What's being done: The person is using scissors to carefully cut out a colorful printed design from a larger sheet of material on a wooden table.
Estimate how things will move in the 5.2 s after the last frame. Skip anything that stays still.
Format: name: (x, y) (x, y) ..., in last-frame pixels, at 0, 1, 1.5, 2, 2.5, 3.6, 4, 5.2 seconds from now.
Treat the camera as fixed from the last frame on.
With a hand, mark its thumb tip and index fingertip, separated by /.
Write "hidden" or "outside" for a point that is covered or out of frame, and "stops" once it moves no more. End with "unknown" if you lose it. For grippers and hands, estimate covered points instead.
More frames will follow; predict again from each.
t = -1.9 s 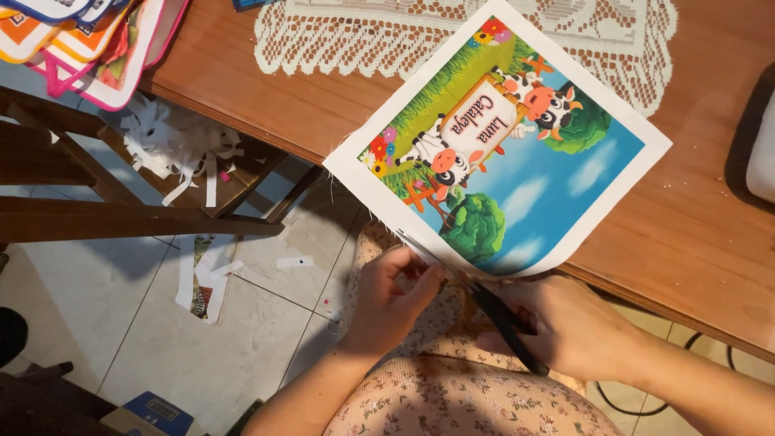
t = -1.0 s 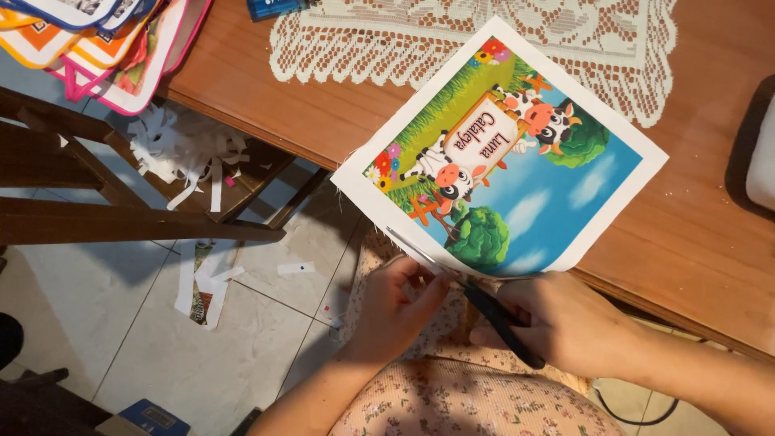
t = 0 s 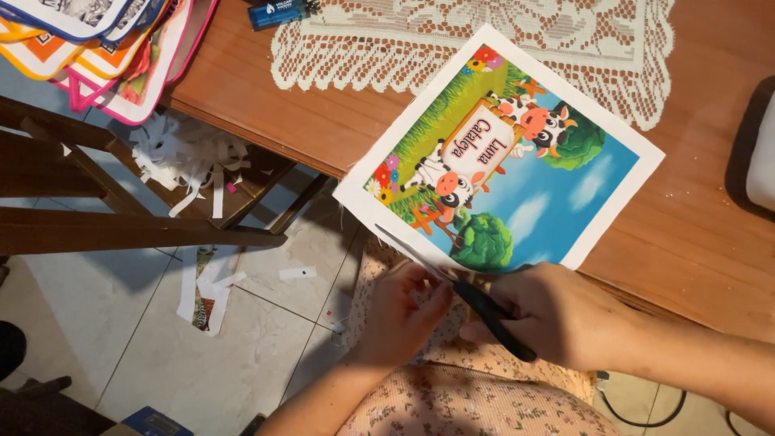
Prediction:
cartoon cow printed fabric square: (498, 170) (483, 168) (476, 168) (476, 168) (479, 164) (495, 148) (503, 130) (529, 130)
black-handled scissors: (453, 279) (412, 259) (399, 255) (384, 245) (374, 235) (527, 91) (578, 62) (518, 322)
left hand: (448, 285)/(444, 296) (430, 298)/(419, 297) (431, 289)/(428, 294) (438, 286)/(419, 307) (437, 294)/(449, 299) (359, 200)/(368, 207) (376, 215)/(402, 216) (459, 259)/(456, 269)
right hand: (467, 333)/(520, 334) (422, 311)/(479, 310) (408, 300)/(462, 309) (398, 291)/(450, 303) (376, 282)/(443, 291) (514, 150)/(554, 120) (554, 116)/(602, 86) (524, 374)/(543, 375)

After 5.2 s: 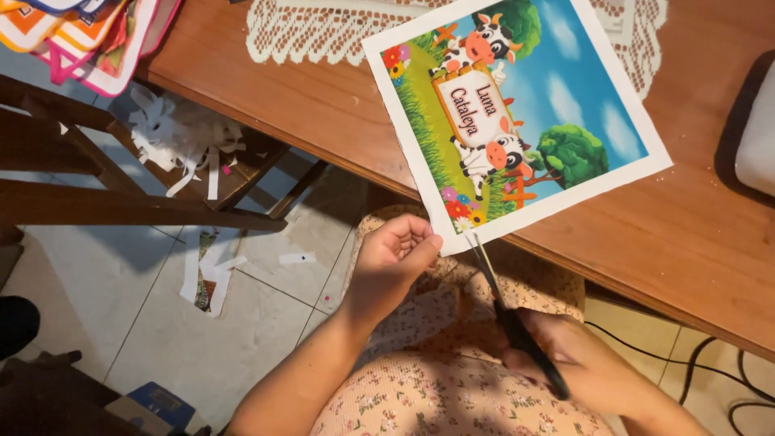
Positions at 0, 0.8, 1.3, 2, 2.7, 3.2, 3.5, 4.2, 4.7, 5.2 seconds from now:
cartoon cow printed fabric square: (513, 107) (516, 118) (519, 117) (517, 118) (516, 131) (507, 132) (506, 141) (504, 144) stops
black-handled scissors: (501, 308) (479, 309) (483, 311) (483, 310) (481, 297) (480, 298) (475, 296) (471, 291) (471, 288) (465, 281)
left hand: (439, 240)/(436, 250) (457, 261)/(448, 273) (456, 264)/(450, 276) (453, 266)/(450, 277) (463, 280)/(460, 291) (456, 279)/(453, 288) (455, 288)/(444, 293) (460, 292)/(450, 299) (463, 295)/(467, 294) (461, 295)/(458, 298)
right hand: (503, 359)/(524, 361) (469, 356)/(496, 360) (473, 358)/(511, 365) (478, 359)/(516, 370) (478, 356)/(509, 356) (481, 352)/(512, 366) (473, 357)/(508, 357) (472, 350)/(496, 359) (469, 344)/(522, 357) (469, 336)/(517, 341)

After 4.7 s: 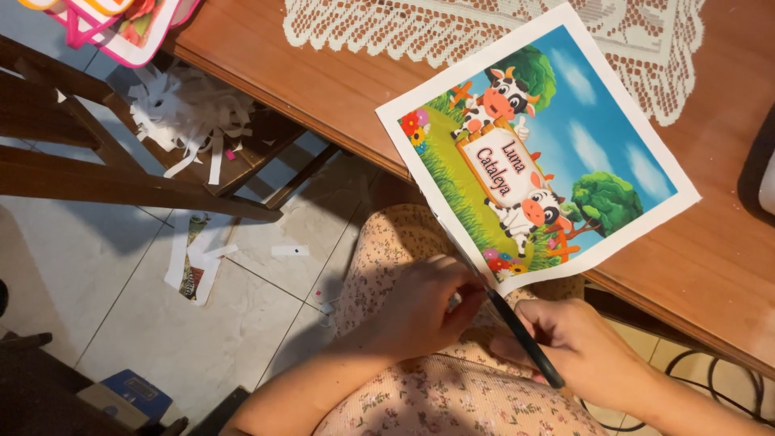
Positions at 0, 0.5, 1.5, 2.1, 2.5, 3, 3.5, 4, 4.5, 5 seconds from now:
cartoon cow printed fabric square: (538, 150) (537, 155) (534, 160) stops
black-handled scissors: (490, 291) (486, 283) (477, 273) (474, 269) (467, 263) (467, 255) (465, 259) (462, 266) (461, 262) (461, 256)
thin white fabric strip: hidden hidden hidden hidden hidden (440, 253) (388, 213) (397, 217) (401, 218) (399, 212)
left hand: (484, 297)/(486, 296) (482, 297)/(477, 300) (482, 307)/(481, 304) (483, 312)/(492, 304) (489, 313)/(512, 307) (492, 312)/(513, 309) (406, 226)/(416, 235) (425, 232)/(422, 245) (429, 232)/(429, 243) (414, 233)/(425, 234)
right hand: (487, 346)/(540, 361) (488, 338)/(536, 346) (477, 325)/(520, 334) (478, 323)/(520, 331) (471, 316)/(522, 324) (472, 306)/(519, 322) (466, 313)/(513, 321) (464, 313)/(509, 323) (461, 310)/(511, 319) (466, 305)/(508, 314)

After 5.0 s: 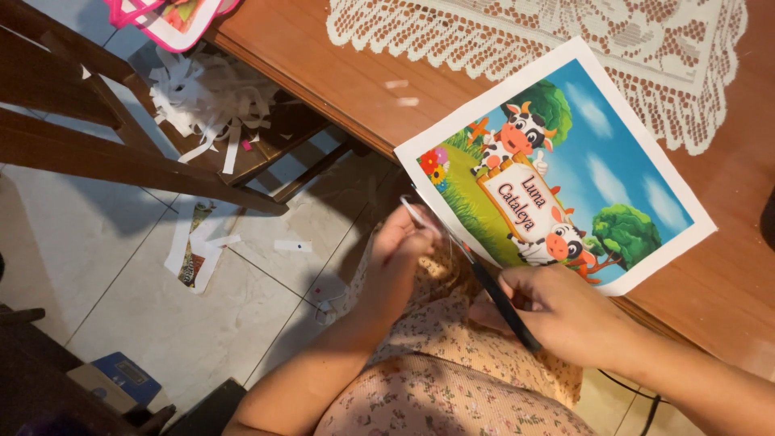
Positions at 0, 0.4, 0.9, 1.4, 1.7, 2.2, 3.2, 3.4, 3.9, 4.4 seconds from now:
cartoon cow printed fabric square: (556, 180) (562, 179) (560, 180) (557, 180) (555, 180) (557, 185) (554, 182) (550, 181) (567, 169) (571, 163)
black-handled scissors: (473, 263) (479, 263) (475, 264) (470, 261) (471, 261) (465, 254) (521, 310) (612, 176) (547, 104) (543, 98)
thin white fabric strip: (415, 214) (418, 211) (422, 215) (420, 219) (420, 221) (422, 224) (411, 202) (403, 203) (398, 200) hidden
left hand: (429, 237)/(439, 238) (435, 226)/(444, 233) (445, 232)/(446, 243) (441, 235)/(439, 245) (443, 235)/(440, 245) (446, 244)/(439, 252) (400, 191)/(419, 197) (426, 208)/(429, 205) (412, 210)/(418, 207) (268, 211)/(275, 212)
right hand: (475, 312)/(516, 324) (483, 312)/(520, 323) (481, 314)/(522, 323) (476, 312)/(518, 320) (484, 303)/(528, 321) (467, 300)/(511, 322) (571, 364)/(580, 346) (575, 218)/(610, 220) (574, 150)/(584, 95) (578, 142)/(579, 82)

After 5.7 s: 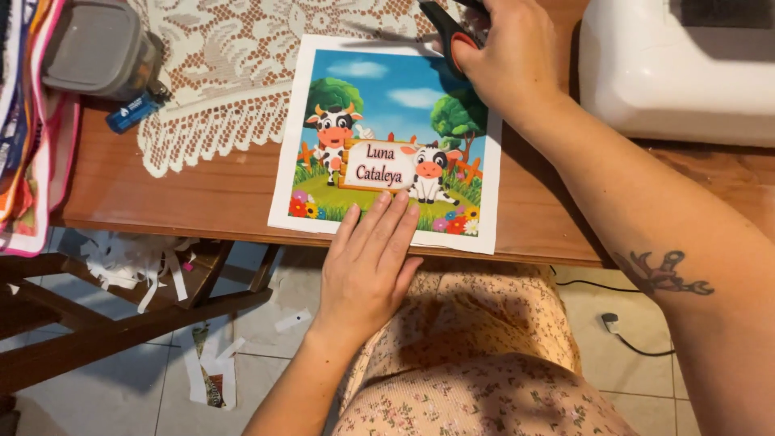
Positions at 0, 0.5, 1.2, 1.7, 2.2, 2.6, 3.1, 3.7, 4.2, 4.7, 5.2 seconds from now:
cartoon cow printed fabric square: (391, 144) (395, 149) (368, 178) (371, 180) (367, 187) (361, 196) (361, 209) (367, 216) (373, 216) (385, 176) (362, 150)
black-handled scissors: (443, 42) outside (472, 197) (464, 208) (464, 213) (464, 213) (468, 214) (472, 219) (489, 213) (509, 202) (523, 164)
left hand: (419, 252)/(415, 208) (463, 251)/(489, 239) (378, 241)/(390, 224) (394, 244)/(404, 231) (390, 245)/(393, 239) (382, 249)/(379, 248) (394, 249)/(387, 254) (407, 257)/(396, 268) (401, 242)/(395, 246) (372, 178)/(400, 131) (416, 269)/(451, 230)
right hand: (462, 41)/(477, 18) (457, 6)/outside (498, 258)/(512, 195) (488, 268)/(517, 210) (496, 258)/(533, 210) (494, 250)/(524, 213) (513, 232)/(533, 210) (539, 221)/(539, 206) (506, 247)/(518, 194) (573, 180)/(557, 157) (602, 157)/(579, 120)

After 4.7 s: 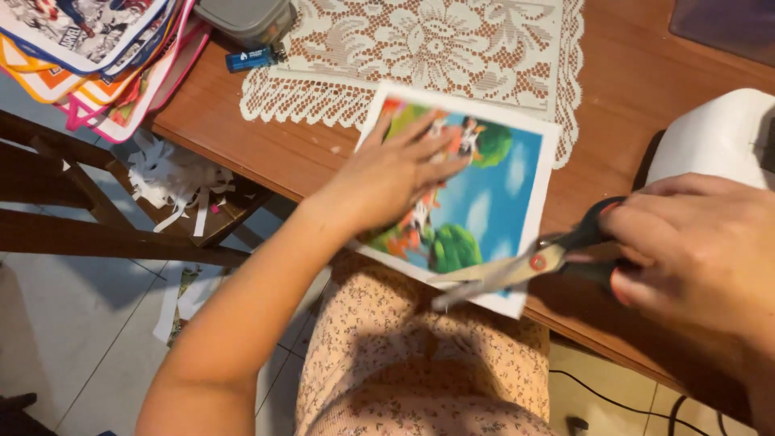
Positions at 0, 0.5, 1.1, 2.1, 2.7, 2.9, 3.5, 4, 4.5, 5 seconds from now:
cartoon cow printed fabric square: (447, 194) (435, 164) (430, 175) (436, 181) (437, 199) (434, 207) (436, 218) (436, 218) (441, 188) (439, 183)
black-handled scissors: (551, 258) (574, 230) (509, 238) (498, 248) (505, 253) (508, 251) (507, 256) (522, 260) (517, 295) (528, 275)
left hand: (435, 190)/(476, 161) (439, 287)/(488, 263) (432, 241)/(431, 241) (436, 256)/(443, 243) (437, 260)/(438, 251) (431, 256)/(432, 244) (444, 261)/(440, 259) (442, 274)/(448, 256) (406, 191)/(457, 172) (458, 286)/(490, 267)
right hand: (618, 260)/(611, 234) (650, 250)/(641, 210) (559, 272)/(556, 233) (501, 295)/(553, 265) (521, 287)/(557, 265) (528, 277)/(575, 263) (543, 277)/(577, 263) (580, 267)/(574, 246) (590, 284)/(586, 249) (592, 279)/(595, 244)

